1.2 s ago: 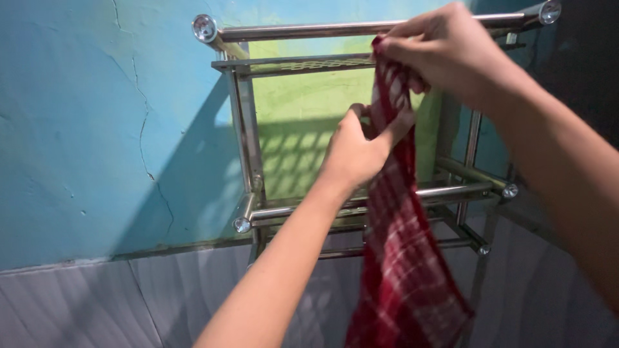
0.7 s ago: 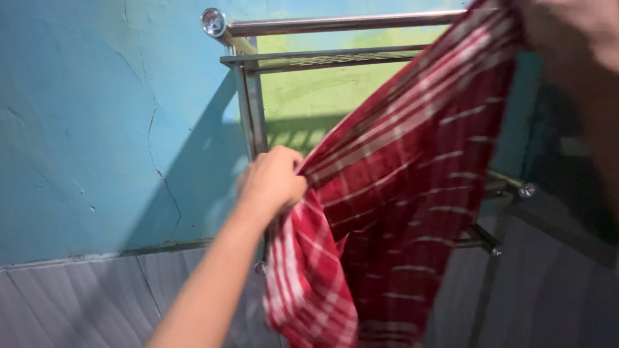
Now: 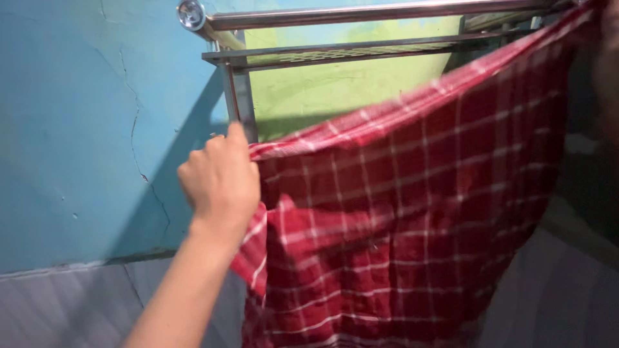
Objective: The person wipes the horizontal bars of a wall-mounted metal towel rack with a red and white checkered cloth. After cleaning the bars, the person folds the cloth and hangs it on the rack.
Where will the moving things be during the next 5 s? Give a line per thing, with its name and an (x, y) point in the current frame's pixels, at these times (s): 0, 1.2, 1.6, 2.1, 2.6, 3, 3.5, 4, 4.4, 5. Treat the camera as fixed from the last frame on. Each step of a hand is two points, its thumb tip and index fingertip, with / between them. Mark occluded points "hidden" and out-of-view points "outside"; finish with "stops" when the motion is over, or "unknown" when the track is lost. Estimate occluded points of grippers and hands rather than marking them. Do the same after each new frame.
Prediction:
red and white checkered cloth: (397, 222) (390, 258) (324, 271) (359, 240) (460, 191) (377, 215) (371, 188) (357, 211) (367, 253) (366, 192)
left hand: (237, 158)/(234, 144) (210, 128)/(232, 116) (354, 123)/(365, 112) (346, 165)/(382, 156) (350, 166)/(345, 145) (286, 122)/(291, 106) (280, 97)/(282, 80) (305, 189)/(302, 152) (309, 216)/(286, 209) (279, 127)/(277, 140)
right hand: (586, 20)/(559, 42) (575, 65)/(552, 54) (370, 115)/(347, 87) (419, 63)/(410, 64) (533, 25)/(522, 34) (488, 64)/(473, 72) (477, 36)/(458, 45) (397, 158)/(396, 132) (428, 169)/(452, 190) (453, 119)/(432, 118)

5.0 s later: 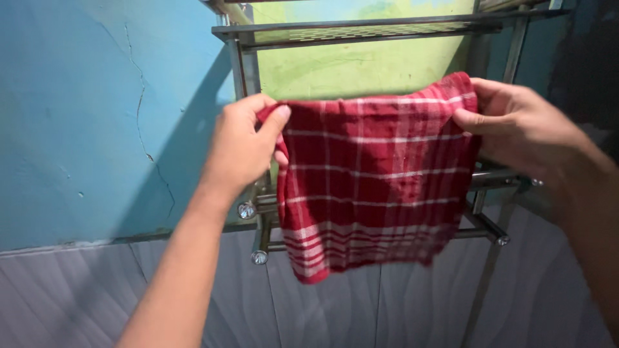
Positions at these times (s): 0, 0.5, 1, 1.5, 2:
red and white checkered cloth: (372, 176) (374, 152) (357, 169) (368, 208) (364, 212)
left hand: (289, 110)/(287, 124) (270, 60)/(266, 78) (283, 127)/(283, 112) (303, 188)/(286, 195) (331, 176)/(313, 178)
right hand: (461, 105)/(440, 104) (472, 64)/(461, 50) (413, 113)/(418, 94) (457, 176)/(430, 176) (398, 167)/(408, 164)

